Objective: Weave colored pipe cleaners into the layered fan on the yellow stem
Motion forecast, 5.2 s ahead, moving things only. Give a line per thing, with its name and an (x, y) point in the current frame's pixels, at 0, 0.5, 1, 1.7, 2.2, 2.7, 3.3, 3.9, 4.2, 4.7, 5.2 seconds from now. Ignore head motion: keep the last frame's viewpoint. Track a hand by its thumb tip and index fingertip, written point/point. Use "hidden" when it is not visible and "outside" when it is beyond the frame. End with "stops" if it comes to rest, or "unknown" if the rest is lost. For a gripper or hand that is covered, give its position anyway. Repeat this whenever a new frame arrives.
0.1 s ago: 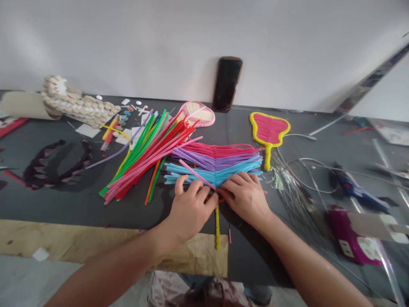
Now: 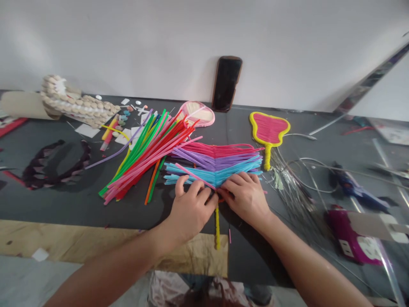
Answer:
left hand: (215, 197)/(215, 197) (215, 200)/(217, 199) (216, 200)/(215, 202) (215, 203)/(216, 199) (215, 205)/(217, 199) (216, 203)/(218, 197) (214, 202)/(217, 198) (214, 201)/(215, 199) (214, 201)/(214, 200) (195, 185)/(198, 181) (143, 160)/(144, 165)
right hand: (220, 187)/(225, 191) (220, 186)/(225, 191) (220, 186)/(225, 192) (227, 189)/(220, 189) (227, 194)/(218, 187) (227, 198)/(217, 185) (230, 199)/(220, 184) (224, 195)/(224, 178) (223, 196)/(225, 179) (232, 195)/(225, 185) (231, 201)/(221, 197)

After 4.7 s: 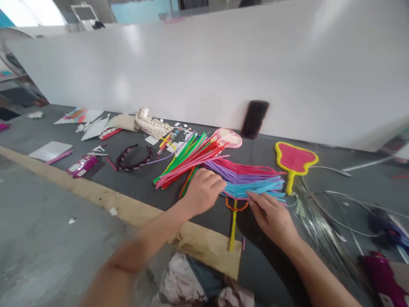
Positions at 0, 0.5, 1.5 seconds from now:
pink pipe cleaner: hidden (191, 159) (245, 192)
left hand: (221, 186)/(223, 184) (187, 162)/(185, 166) (236, 192)/(234, 191)
right hand: (251, 202)/(245, 193) (249, 206)/(240, 201) (286, 197)/(276, 194)

